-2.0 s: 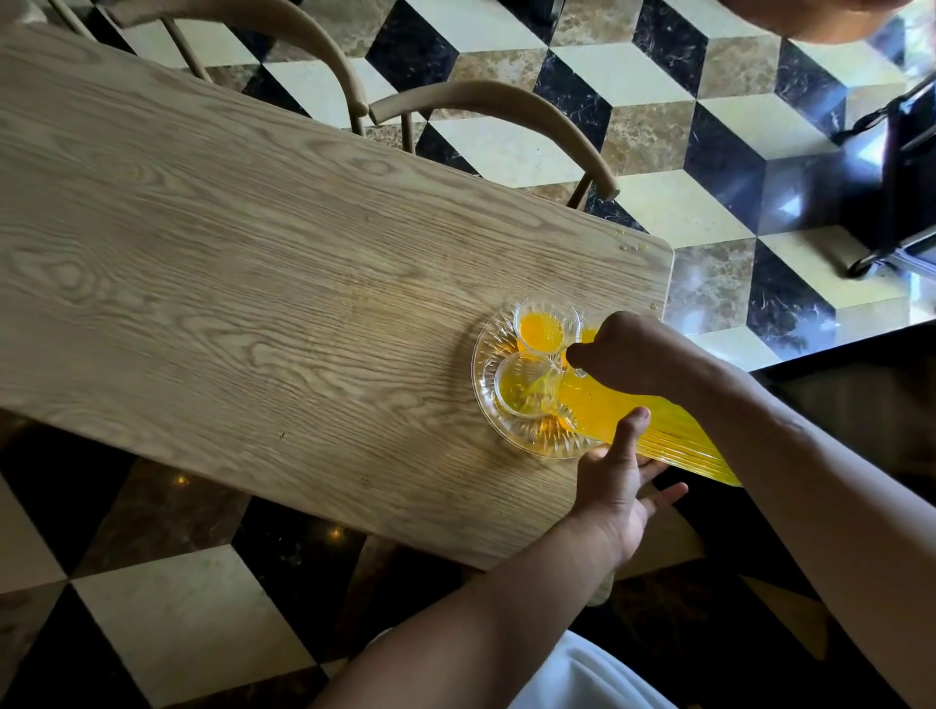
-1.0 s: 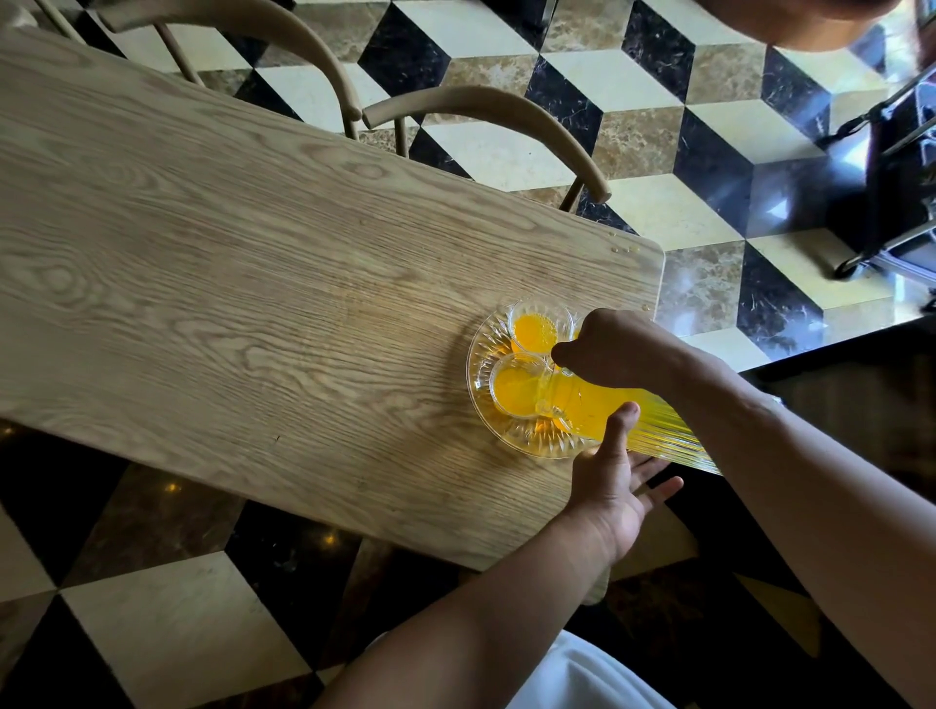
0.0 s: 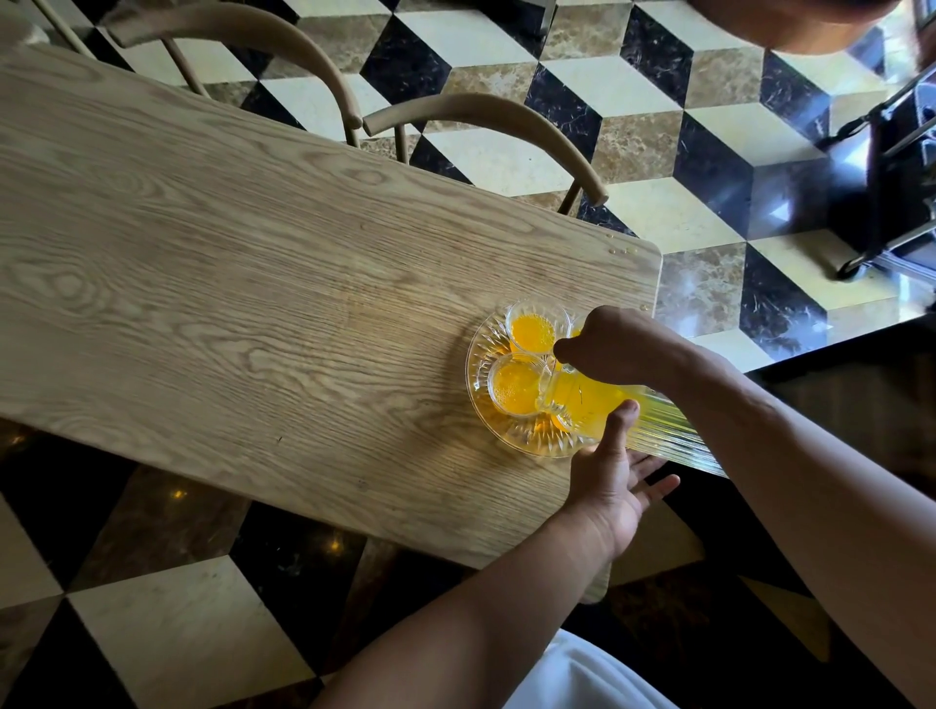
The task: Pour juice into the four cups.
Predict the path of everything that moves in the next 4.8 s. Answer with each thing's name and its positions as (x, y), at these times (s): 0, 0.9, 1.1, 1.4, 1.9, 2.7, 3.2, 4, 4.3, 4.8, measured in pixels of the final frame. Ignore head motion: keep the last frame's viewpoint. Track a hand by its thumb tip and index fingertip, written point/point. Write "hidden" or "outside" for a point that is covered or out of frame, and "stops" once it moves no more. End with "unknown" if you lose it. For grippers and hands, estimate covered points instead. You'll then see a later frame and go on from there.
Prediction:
ribbed glass pitcher: (629, 406) (688, 390) (715, 385) (721, 378) (718, 370) (721, 358) (712, 349) (710, 364) (703, 398) (707, 434)
left hand: (651, 401)/(638, 431) (701, 375)/(671, 409) (735, 364)/(695, 406) (742, 355)/(701, 398) (732, 352)/(712, 384) (723, 332)/(696, 383) (691, 339)/(709, 377) (707, 327)/(694, 381) (710, 380)/(686, 411) (733, 487)/(661, 434)
right hand: (564, 344)/(598, 365) (629, 311)/(656, 336) (653, 304)/(675, 322) (662, 298)/(693, 316) (649, 295)/(649, 306) (639, 292)/(657, 318) (617, 286)/(634, 306) (633, 278)/(654, 294) (668, 291)/(686, 320) (749, 352)/(755, 417)

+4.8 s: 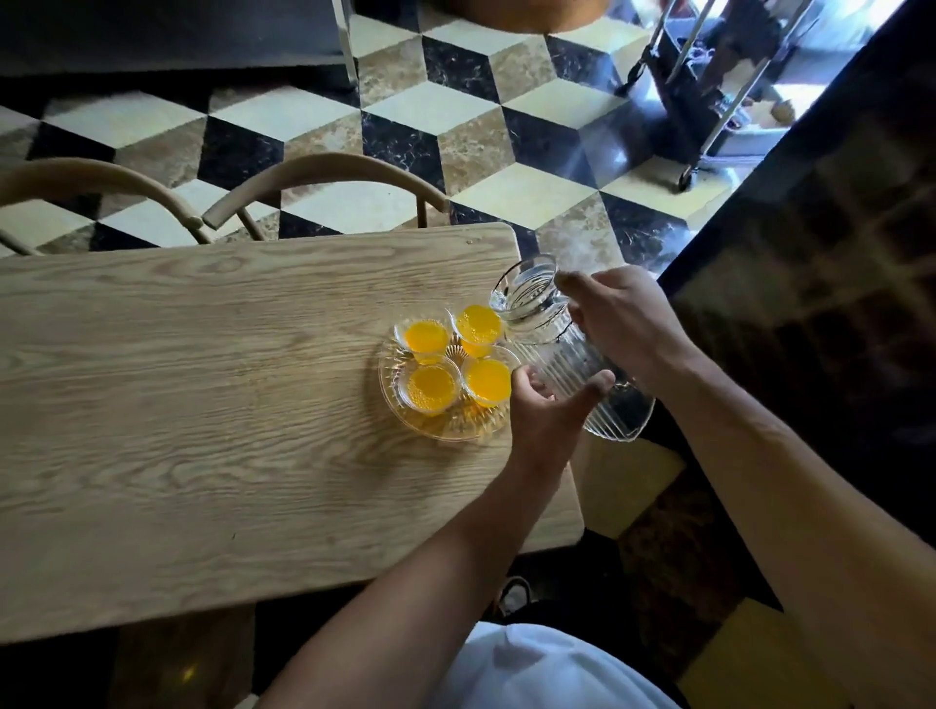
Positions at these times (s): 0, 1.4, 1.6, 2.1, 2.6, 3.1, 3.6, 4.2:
ribbed glass pitcher: (570, 351) (287, 377) (278, 338) (279, 317) (276, 320) (277, 326) (279, 329) (269, 328)
left hand: (612, 383)/(553, 370) (305, 422)/(293, 377) (294, 387)/(286, 342) (289, 373)/(289, 319) (288, 371)/(290, 315) (289, 381)/(288, 322) (288, 387)/(288, 321) (263, 398)/(233, 313)
right hand: (557, 273)/(579, 319) (260, 327)/(273, 368) (256, 315)/(261, 348) (258, 320)/(277, 349) (252, 330)/(265, 356) (246, 346)/(269, 370) (241, 354)/(271, 377) (295, 366)/(315, 338)

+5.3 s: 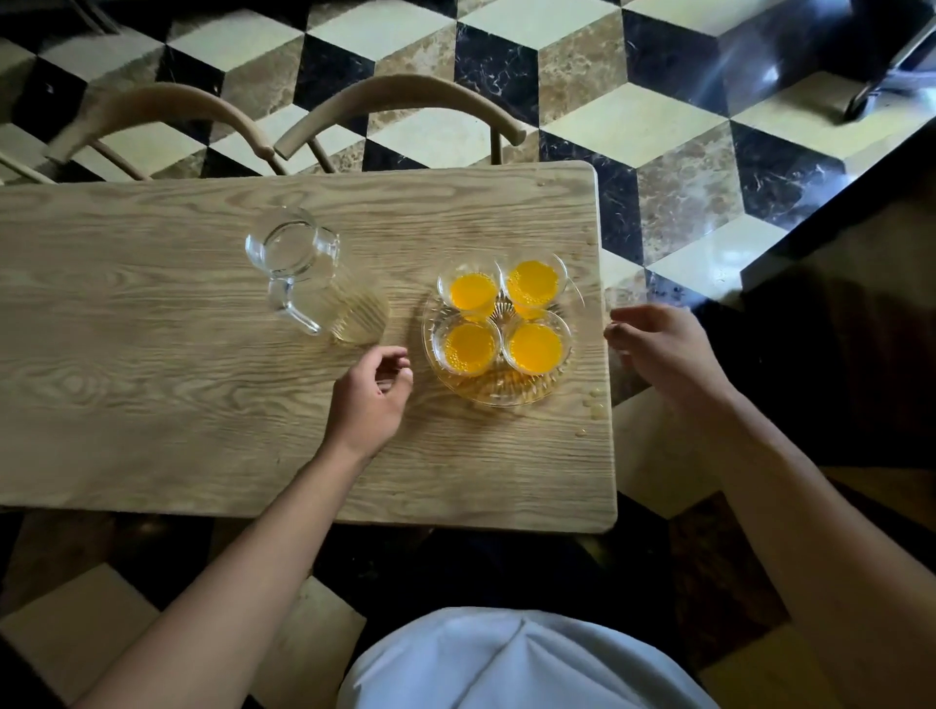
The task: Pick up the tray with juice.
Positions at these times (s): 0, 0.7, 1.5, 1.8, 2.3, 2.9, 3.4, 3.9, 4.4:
round glass tray with four cups: (497, 330) (497, 330) (504, 325) (507, 323) (509, 331) (496, 388) (409, 473) (225, 600) outside
left hand: (407, 371)/(409, 354) (425, 334)/(413, 322) (435, 329)/(430, 326) (433, 327)/(430, 324) (429, 334)/(425, 331) (414, 410)/(410, 409) (338, 512)/(331, 516) (188, 670)/(184, 656) outside
right hand: (603, 330)/(605, 315) (577, 320)/(592, 317) (578, 324)/(580, 329) (581, 320)/(586, 326) (588, 321)/(592, 326) (578, 354)/(577, 356) (488, 397)/(482, 405) (306, 479)/(300, 488) (120, 582)/(101, 604)

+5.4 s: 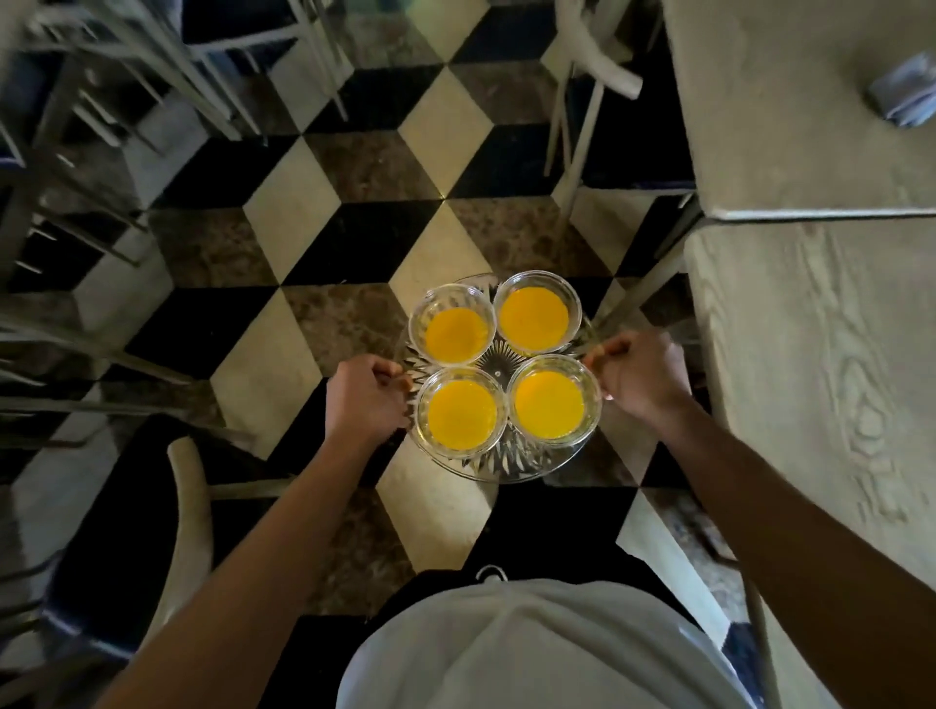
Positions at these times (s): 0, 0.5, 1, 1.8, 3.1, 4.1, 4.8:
round glass tray with four cups: (500, 377) (488, 244) (459, 140) (426, 28) outside outside outside
left hand: (402, 373)/(401, 372) (405, 254)/(402, 254) (378, 141)/(375, 135) (357, 24)/(353, 19) outside outside outside
right hand: (606, 355)/(591, 360) (581, 216)/(569, 221) (540, 122)/(529, 122) (496, 12)/(489, 12) outside outside outside

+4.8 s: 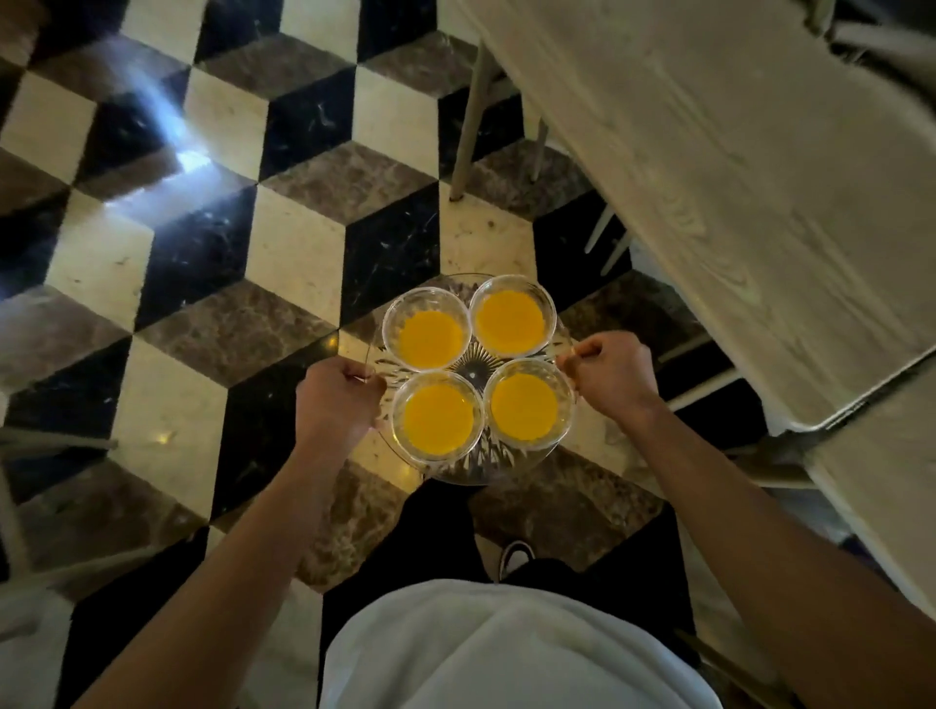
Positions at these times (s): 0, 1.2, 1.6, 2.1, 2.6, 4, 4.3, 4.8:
round glass tray with four cups: (472, 379) (583, 133) (639, 80) (681, 61) (689, 73) (680, 95) (679, 97) (683, 89)
left hand: (378, 369)/(375, 370) (526, 89)/(520, 96) (588, 37)/(585, 40) (645, 15)/(643, 17) (655, 32)/(659, 30) (646, 59)/(646, 59) (647, 58)/(647, 59) (651, 51)/(648, 51)
right hand: (563, 347)/(563, 359) (663, 150)/(660, 157) (709, 112)/(703, 113) (727, 109)/(719, 111) (731, 118)/(726, 118) (721, 131)/(715, 135) stops

